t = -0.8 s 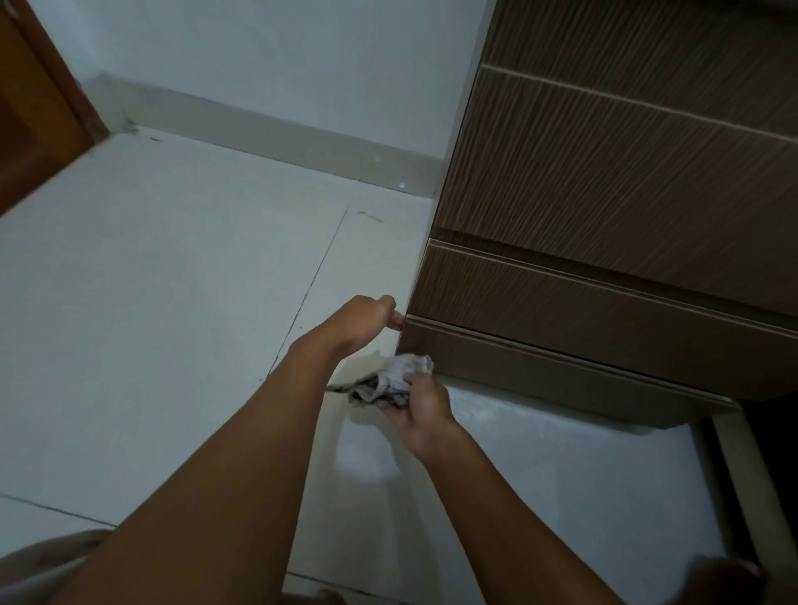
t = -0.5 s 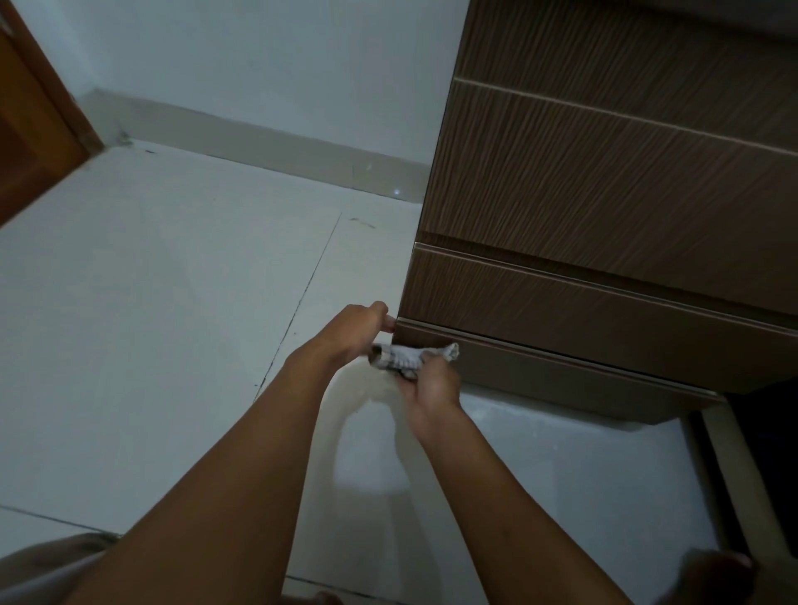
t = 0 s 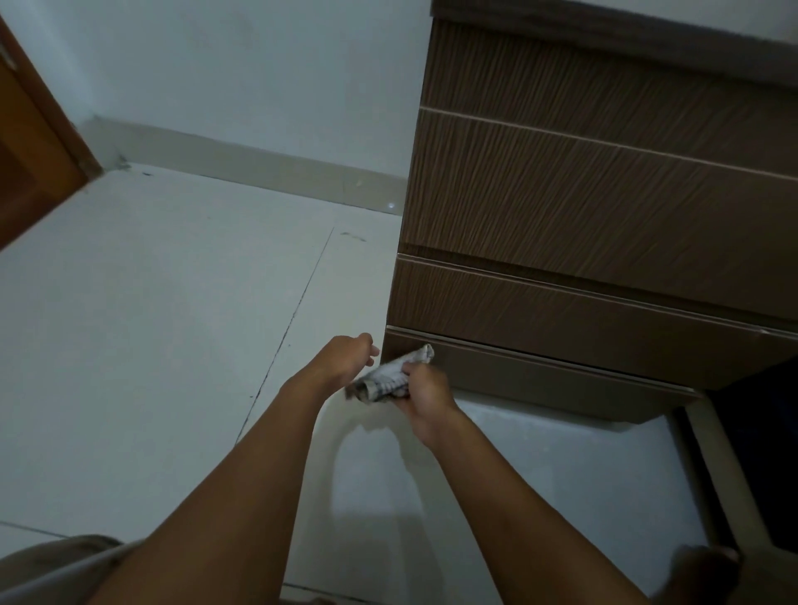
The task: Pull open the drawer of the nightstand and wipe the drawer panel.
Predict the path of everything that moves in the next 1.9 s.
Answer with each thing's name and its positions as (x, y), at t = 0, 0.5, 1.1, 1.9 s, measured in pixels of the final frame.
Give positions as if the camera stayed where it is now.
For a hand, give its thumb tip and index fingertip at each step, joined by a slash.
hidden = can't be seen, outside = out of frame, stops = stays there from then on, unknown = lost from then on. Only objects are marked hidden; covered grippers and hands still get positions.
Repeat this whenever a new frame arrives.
white checkered cloth: (393, 375) (423, 358) (578, 172) outside
left hand: (367, 342)/(379, 357) (408, 317)/(420, 335) (550, 88)/(547, 113) outside
right hand: (402, 373)/(392, 375) (441, 339)/(422, 324) (712, 144)/(713, 80) outside

